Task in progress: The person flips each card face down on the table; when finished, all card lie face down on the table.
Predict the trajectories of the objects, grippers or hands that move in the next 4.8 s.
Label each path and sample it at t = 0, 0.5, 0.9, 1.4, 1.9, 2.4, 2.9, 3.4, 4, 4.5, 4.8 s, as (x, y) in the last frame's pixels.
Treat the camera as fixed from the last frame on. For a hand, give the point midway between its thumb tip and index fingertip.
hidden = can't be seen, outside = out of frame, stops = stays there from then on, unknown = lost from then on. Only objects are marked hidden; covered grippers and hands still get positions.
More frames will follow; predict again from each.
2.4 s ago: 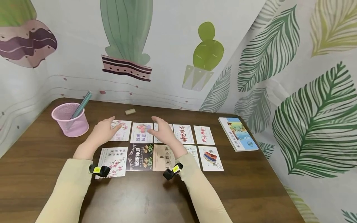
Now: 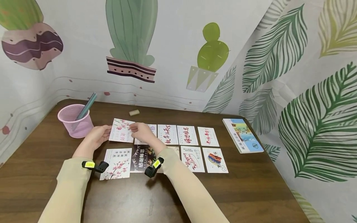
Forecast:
white card with pink blossom print: (122, 131) (122, 130) (122, 129) (121, 121) (119, 122) (120, 128) (122, 131) stops
left hand: (111, 126) (110, 126) (112, 124) (111, 114) (112, 115) (116, 121) (118, 125) (119, 126) (126, 126) (132, 127) (133, 128)
right hand: (129, 131) (116, 129) (117, 127) (116, 118) (123, 119) (128, 125) (131, 129) (134, 129) (149, 126) (155, 128) (156, 130)

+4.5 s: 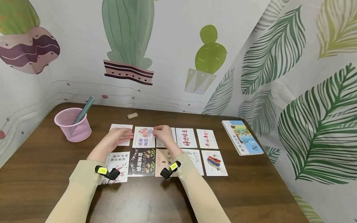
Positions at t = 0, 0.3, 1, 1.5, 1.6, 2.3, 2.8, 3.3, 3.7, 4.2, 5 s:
card with flowers and purple lettering: (144, 137) (144, 137) (144, 136) (145, 135) (145, 135) (145, 135) (144, 127) (143, 125) (142, 130) (142, 133) (143, 135)
left hand: (130, 130) (131, 130) (130, 128) (133, 128) (133, 128) (134, 127) (136, 119) (138, 117) (138, 122) (136, 127) (138, 130)
right hand: (153, 130) (154, 132) (154, 132) (154, 132) (154, 131) (141, 131) (140, 123) (145, 120) (149, 125) (152, 130) (155, 130)

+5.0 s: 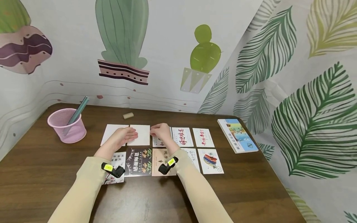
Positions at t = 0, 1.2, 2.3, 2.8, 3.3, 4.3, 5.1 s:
white card with red calligraphy: (162, 137) (162, 137) (163, 136) (164, 135) (164, 134) (164, 133) (164, 125)
left hand: (134, 130) (150, 130) (149, 128) (152, 127) (153, 128) (154, 126) (159, 117)
right hand: (151, 130) (171, 133) (171, 134) (171, 134) (171, 133) (161, 127) (165, 119)

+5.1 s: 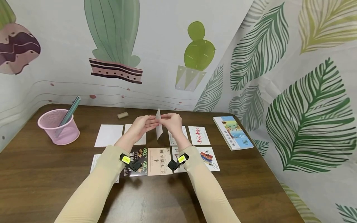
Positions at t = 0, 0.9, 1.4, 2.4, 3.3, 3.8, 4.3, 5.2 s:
white card with red calligraphy: (159, 125) (158, 131) (158, 133) stops
left hand: (154, 116) (150, 126) (149, 128) (162, 128) (168, 128) (167, 126) (169, 129) (170, 128)
right hand: (160, 118) (166, 128) (166, 130) (179, 129) (187, 132) (187, 132) (188, 133) (177, 129)

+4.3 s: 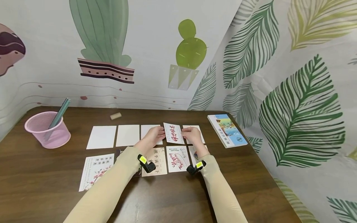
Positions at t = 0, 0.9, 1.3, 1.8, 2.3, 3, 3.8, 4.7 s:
white card with bold dark red calligraphy: (174, 133) (174, 133) (174, 133) (172, 126) (171, 124) (172, 127) (173, 132) (172, 134)
left hand: (163, 129) (164, 128) (165, 127) (167, 120) (168, 118) (169, 121) (168, 129) (171, 128)
right hand: (182, 132) (171, 128) (170, 128) (169, 121) (170, 120) (179, 122) (181, 129) (188, 128)

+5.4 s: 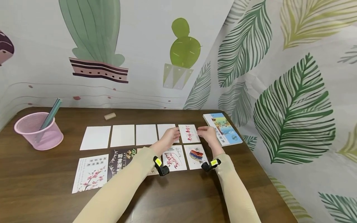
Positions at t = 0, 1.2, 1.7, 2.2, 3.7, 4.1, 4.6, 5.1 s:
cream card with thin red lettering: (189, 134) (190, 133) (191, 132) (190, 132) (189, 124) (189, 124) (189, 128) (188, 130)
left hand: (179, 129) (178, 128) (181, 127) (183, 128) (186, 121) (187, 120) (183, 125) (183, 130)
right hand: (198, 130) (198, 132) (198, 132) (198, 132) (189, 121) (194, 120) (197, 125) (197, 129)

